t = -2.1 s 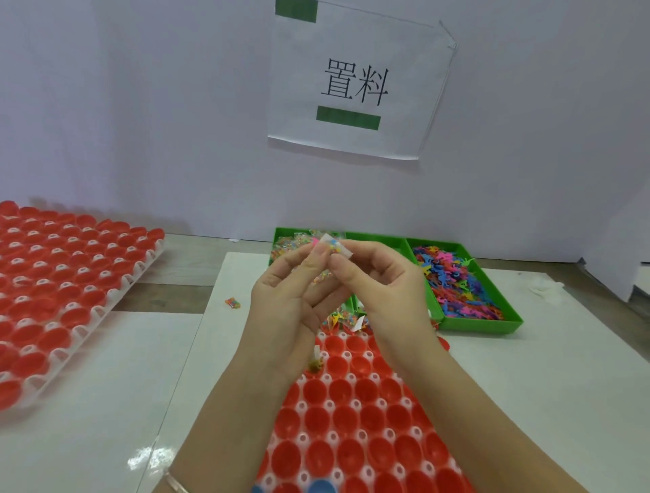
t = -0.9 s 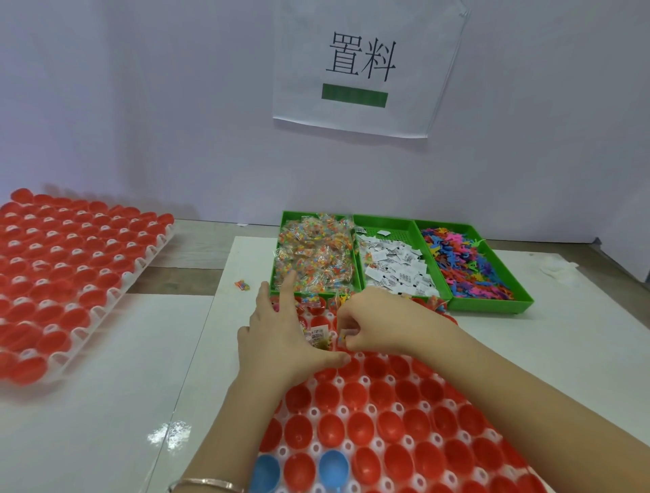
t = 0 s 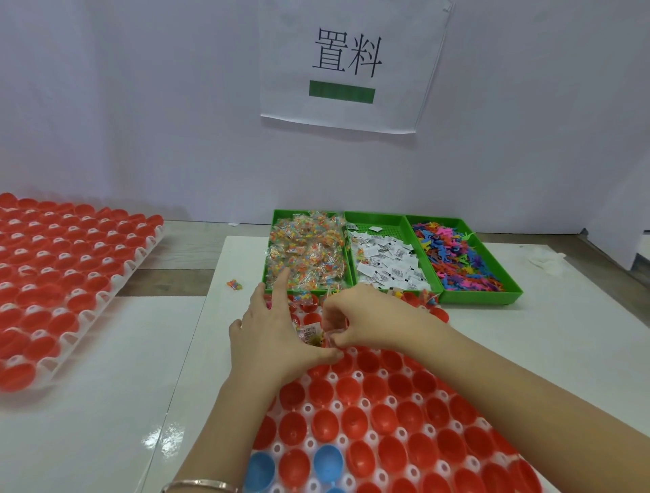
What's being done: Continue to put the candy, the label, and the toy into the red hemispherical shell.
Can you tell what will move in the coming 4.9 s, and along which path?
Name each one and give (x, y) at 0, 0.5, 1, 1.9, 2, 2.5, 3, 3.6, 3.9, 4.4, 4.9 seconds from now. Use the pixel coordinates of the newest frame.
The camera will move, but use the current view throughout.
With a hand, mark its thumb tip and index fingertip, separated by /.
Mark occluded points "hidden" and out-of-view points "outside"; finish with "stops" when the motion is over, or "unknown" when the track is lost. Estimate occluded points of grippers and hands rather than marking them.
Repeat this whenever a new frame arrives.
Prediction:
pink plastic toy: hidden hidden hidden hidden hidden hidden hidden hidden (347, 301) (342, 340) (345, 344)
left hand: (342, 352)/(283, 262) (344, 346)/(283, 260) (308, 306)/(250, 254) (253, 282)/(221, 272) (253, 281)/(222, 271) (339, 328)/(331, 312) (341, 367)/(326, 347) (332, 360)/(325, 346) (332, 326)/(331, 320) (308, 304)/(317, 297) (303, 300)/(309, 290)
right hand: (330, 332)/(324, 326) (331, 332)/(324, 319) (351, 299)/(342, 300) (328, 322)/(330, 326) (330, 322)/(328, 327) (334, 321)/(342, 334) (332, 319)/(328, 321) (330, 321)/(331, 322) (347, 290)/(351, 291) (334, 329)/(341, 334) (340, 324)/(324, 322)

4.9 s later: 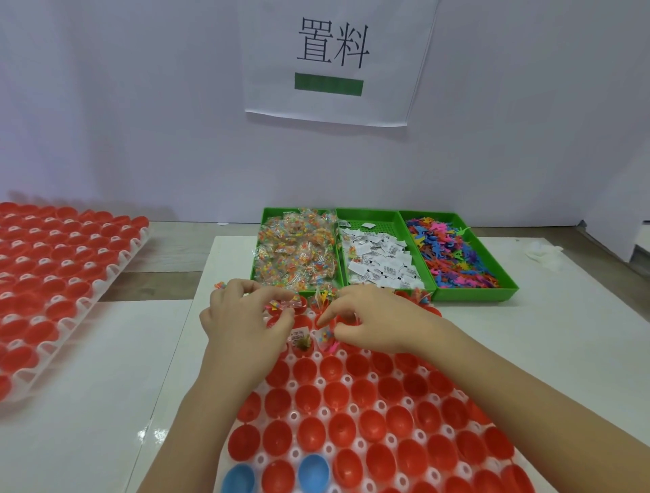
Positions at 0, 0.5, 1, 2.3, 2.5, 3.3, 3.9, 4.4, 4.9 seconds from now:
purple plastic toy: hidden hidden hidden (421, 249) (383, 261) (244, 238) (270, 243) (286, 247) (283, 254)
white paper label: hidden hidden hidden (396, 236) (378, 275) (252, 241) (274, 246) (293, 252) (290, 260)
clear candy packet: hidden hidden hidden hidden hidden hidden (343, 244) (331, 249) (319, 250)
left hand: (290, 303)/(295, 292) (289, 302)/(294, 292) (303, 261)/(308, 248) (398, 239)/(396, 240) (375, 265)/(382, 261) (247, 250)/(249, 230) (269, 251)/(266, 233) (287, 257)/(285, 243) (286, 261)/(280, 248)
right hand: (328, 326)/(312, 324) (436, 226)/(426, 217) (443, 270)/(443, 270) (428, 252)/(422, 244) (390, 261)/(390, 259) (316, 266)/(328, 257) (345, 236)/(337, 236) (336, 251)/(326, 224) (322, 249)/(329, 204)

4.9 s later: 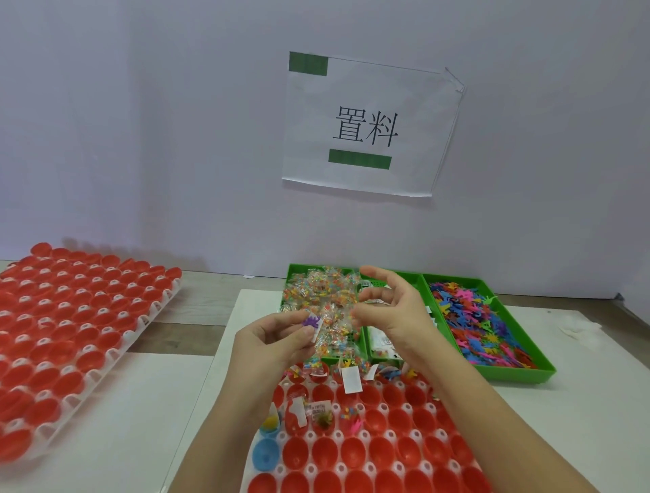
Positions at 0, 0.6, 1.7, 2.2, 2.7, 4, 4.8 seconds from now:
purple plastic toy: (311, 322) (326, 310) (349, 320) hidden hidden (349, 322) (364, 329)
white paper label: (317, 328) (332, 319) hidden (354, 315) (366, 319) (354, 331) (369, 345)
clear candy packet: (345, 317) (336, 317) (337, 325) (350, 307) (353, 314) (345, 339) (361, 345)
left hand: (313, 330)/(308, 315) (329, 325)/(333, 309) (348, 336)/(338, 295) (350, 315)/(358, 302) (347, 316)/(355, 299) (345, 325)/(355, 320) (357, 331)/(365, 328)
right hand: (349, 317)/(356, 271) (331, 307)/(357, 264) (354, 336)/(350, 324) (360, 326)/(358, 311) (361, 316)/(356, 306) (350, 332)/(359, 310) (368, 340)/(362, 332)

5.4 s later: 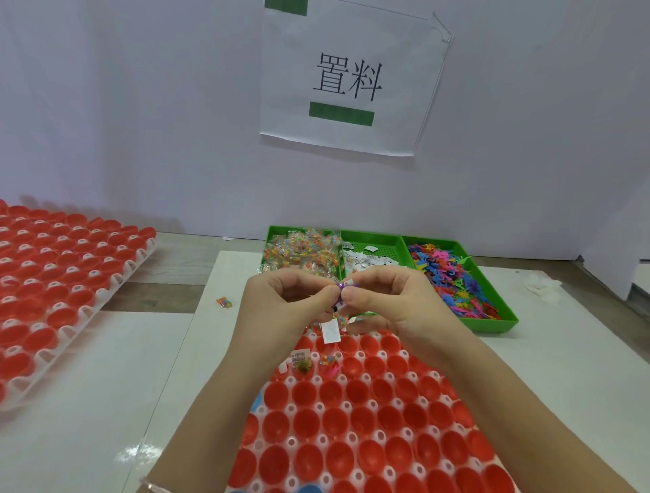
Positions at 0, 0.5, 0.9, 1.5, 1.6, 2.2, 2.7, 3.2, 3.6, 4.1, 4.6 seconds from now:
purple plastic toy: (339, 297) (359, 346) (355, 360) (351, 362) (349, 363) (354, 365) stops
white paper label: (343, 290) (361, 340) hidden hidden hidden hidden hidden hidden hidden hidden hidden
clear candy packet: (341, 310) (354, 345) hidden hidden hidden hidden hidden hidden hidden hidden hidden
white paper label: hidden hidden hidden hidden hidden hidden hidden (387, 278) (374, 250) (376, 250) (354, 258)
clear candy packet: hidden hidden hidden hidden hidden hidden hidden hidden (308, 260) (302, 291) (318, 279)
left hand: (336, 289)/(340, 290) (333, 304)/(332, 291) (327, 271)/(326, 268) (316, 261)/(316, 260) (315, 262)/(315, 261) (304, 270)/(308, 268) (333, 286)/(329, 282) (326, 255)/(324, 260) (316, 255)/(308, 253) (303, 295)/(296, 281) (320, 284)/(312, 271)
right hand: (341, 295)/(339, 289) (358, 343)/(352, 337) (356, 358)/(349, 354) (351, 364)/(338, 361) (347, 366)/(338, 351) (380, 280)/(375, 273) (366, 297)/(369, 285) (388, 270)/(384, 273) (381, 245)/(376, 243) (374, 249)/(378, 241) (361, 258)/(357, 253)

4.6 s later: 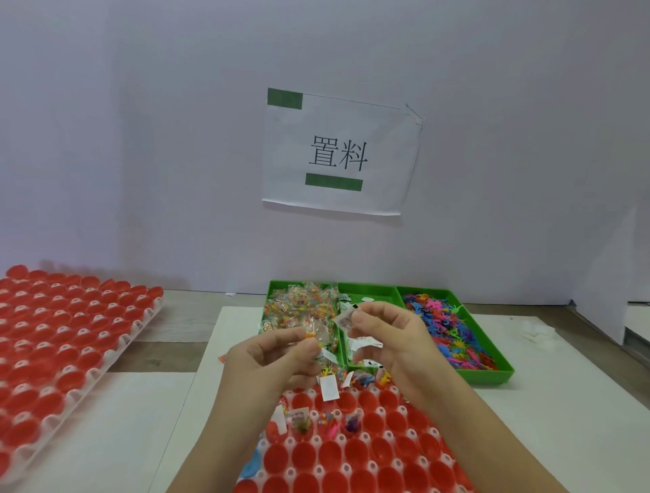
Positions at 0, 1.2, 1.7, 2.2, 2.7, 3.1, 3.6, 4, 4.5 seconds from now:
white paper label: (346, 318) (338, 344) (304, 333) (296, 327) (300, 327) (319, 332) (358, 352) (363, 366) (375, 373)
clear candy packet: (314, 340) (332, 360) (300, 348) (294, 341) (299, 340) (312, 348) (334, 365) (358, 383) (370, 348)
blue plastic toy: hidden hidden hidden hidden hidden hidden (354, 368) (369, 373) (377, 356)
left hand: (315, 345)/(308, 331) (335, 350)/(342, 338) (299, 338)/(298, 331) (290, 332)/(294, 321) (293, 330)/(295, 314) (311, 338)/(310, 320) (357, 376)/(356, 348) (379, 405)/(363, 363) (383, 386)/(373, 355)
right hand: (352, 319)/(349, 313) (351, 341)/(344, 332) (318, 357)/(327, 346) (340, 316)/(340, 322) (442, 353)/(447, 350) (453, 314)/(448, 311) (358, 368)/(358, 363) (369, 376)/(380, 365) (378, 362)/(369, 343)

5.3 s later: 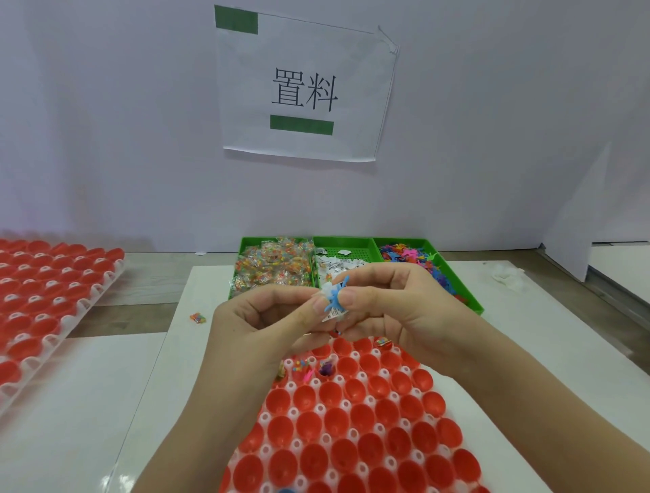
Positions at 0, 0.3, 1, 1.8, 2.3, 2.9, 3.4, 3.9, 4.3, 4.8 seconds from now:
white paper label: (331, 304) (341, 326) (341, 363) (347, 365) stops
clear candy packet: (331, 286) (340, 316) hidden hidden hidden hidden hidden hidden hidden hidden
blue plastic toy: (334, 299) (346, 320) (342, 365) (348, 368) stops
red plastic toy: hidden hidden hidden hidden hidden (427, 268) (455, 278) (411, 285) (347, 271) (354, 298)
white paper label: hidden hidden hidden hidden hidden hidden hidden (341, 271) (351, 261) (350, 292)
left hand: (328, 308)/(329, 294) (314, 313)/(314, 293) (276, 290)/(277, 278) (274, 294)/(278, 275) (265, 301)/(270, 281) (336, 274)/(342, 270) (340, 291)/(343, 289) (343, 260)/(341, 264) (350, 264)/(353, 261) (357, 296)/(363, 283)
right hand: (341, 300)/(329, 288) (346, 323)/(346, 314) (343, 363)/(333, 353) (346, 355)/(342, 351) (411, 287)/(411, 276) (423, 271)/(422, 267) (454, 282)/(453, 277) (409, 288)/(409, 280) (352, 266)/(349, 266) (354, 298)/(356, 283)

